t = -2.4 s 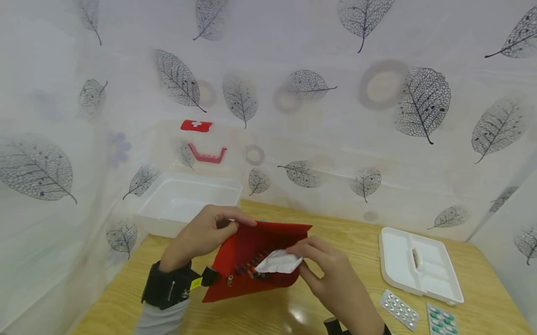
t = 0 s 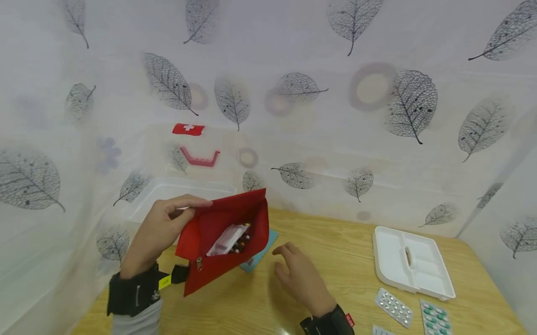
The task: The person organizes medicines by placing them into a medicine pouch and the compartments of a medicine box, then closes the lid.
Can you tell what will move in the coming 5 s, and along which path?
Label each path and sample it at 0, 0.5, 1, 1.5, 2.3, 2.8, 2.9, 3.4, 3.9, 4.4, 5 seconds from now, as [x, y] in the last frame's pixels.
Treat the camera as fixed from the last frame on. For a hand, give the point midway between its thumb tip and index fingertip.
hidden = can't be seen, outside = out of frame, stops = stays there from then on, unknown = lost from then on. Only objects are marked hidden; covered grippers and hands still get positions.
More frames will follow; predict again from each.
red zippered medicine pouch: [225, 239] [224, 238] [225, 240] [228, 244] [230, 245] [230, 246] [231, 245] [239, 249] [245, 257] [252, 265] [258, 272]
white plastic packet: [227, 240] [226, 239] [227, 241] [230, 244] [231, 246] [231, 246] [232, 246] [238, 251] [247, 258] [246, 267] hidden
light blue packet with barcode: [261, 251] [260, 250] [258, 266] [263, 276] [266, 282] [274, 277] [277, 275] [288, 281] [288, 268] [267, 269] [250, 280]
left hand: [203, 207] [202, 206] [204, 208] [209, 211] [213, 212] [212, 213] [213, 213] [221, 216] [233, 223] [243, 231] [254, 239]
right hand: [275, 260] [251, 277] [252, 287] [255, 287] [272, 289] [280, 285] [284, 283] [295, 278] [291, 273] [267, 273] [253, 281]

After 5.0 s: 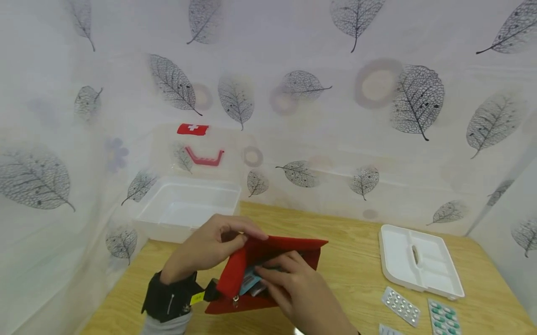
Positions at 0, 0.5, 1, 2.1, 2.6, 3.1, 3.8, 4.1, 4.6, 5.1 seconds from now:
red zippered medicine pouch: [262, 270] [263, 269] [271, 263] [277, 258] [280, 255] [285, 258] [280, 275] [284, 272] [286, 255] [278, 244]
light blue packet with barcode: [254, 278] [258, 274] [278, 255] [284, 248] [286, 249] hidden hidden hidden hidden hidden
left hand: [257, 238] [260, 233] [259, 227] [263, 254] [266, 276] [268, 282] [264, 281] [255, 283] [242, 257] [232, 230]
right hand: [257, 279] [256, 279] [253, 291] [268, 278] [270, 278] [273, 281] [303, 254] [321, 243] [344, 237] [329, 238]

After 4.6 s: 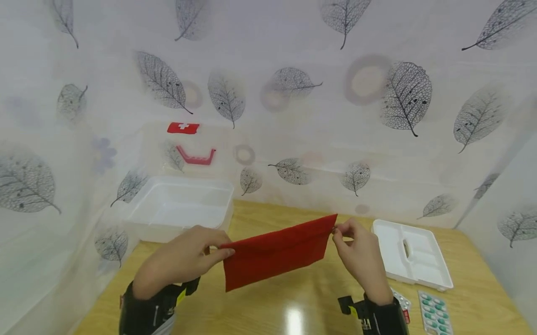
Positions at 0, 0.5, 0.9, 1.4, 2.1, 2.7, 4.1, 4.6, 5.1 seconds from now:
red zippered medicine pouch: [279, 253] [270, 242] [257, 245] [186, 226] [183, 193] [189, 208] [190, 214] stops
left hand: [234, 256] [225, 230] [235, 231] [198, 221] [183, 182] [189, 203] [217, 204] [254, 227] [308, 265]
right hand: [336, 233] [322, 235] [293, 241] [232, 229] [216, 238] [215, 237] [267, 247] [401, 252] [440, 267]

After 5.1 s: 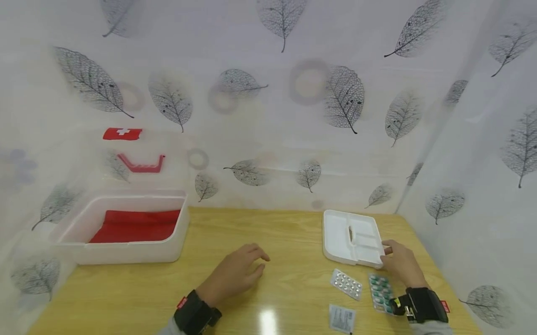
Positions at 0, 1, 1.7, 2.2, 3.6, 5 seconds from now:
white compartment tray: [353, 238] [278, 253] [250, 275] [243, 286] stops
silver blister pack of round tablets: [347, 284] [347, 284] [347, 284] [347, 284] [324, 266] [268, 301]
left hand: [266, 264] [251, 260] [225, 251] [238, 251] stops
right hand: [383, 250] [305, 280] [265, 326] [267, 313] [315, 260] [267, 291]

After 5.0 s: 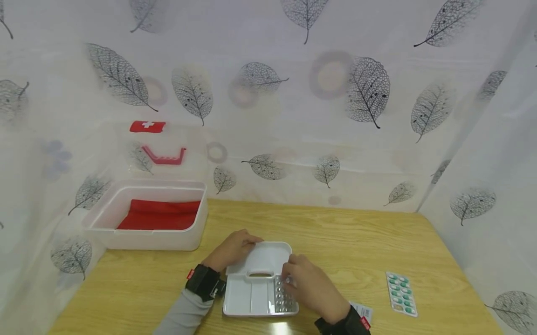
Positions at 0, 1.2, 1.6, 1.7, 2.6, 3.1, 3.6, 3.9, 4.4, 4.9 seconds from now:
blister pack of green capsules: [401, 294] [397, 285] [388, 284] [387, 283] [348, 266] [289, 262] [266, 258] [262, 261] stops
right hand: [284, 285] [402, 293] [400, 295] [398, 295] [350, 272] [294, 265] [272, 261] [267, 261] [284, 266] [333, 299]

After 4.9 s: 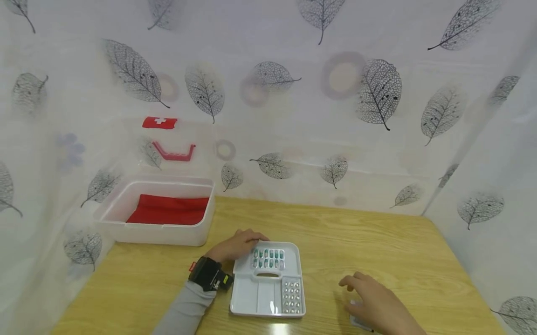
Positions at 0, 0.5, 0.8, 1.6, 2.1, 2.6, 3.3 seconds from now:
small white printed sachet: [361, 321] [362, 313] [362, 311] [345, 302] [319, 293] [265, 290] [247, 299]
right hand: [340, 298] [357, 316] [355, 314] [338, 296] [316, 284] [267, 286] [247, 292]

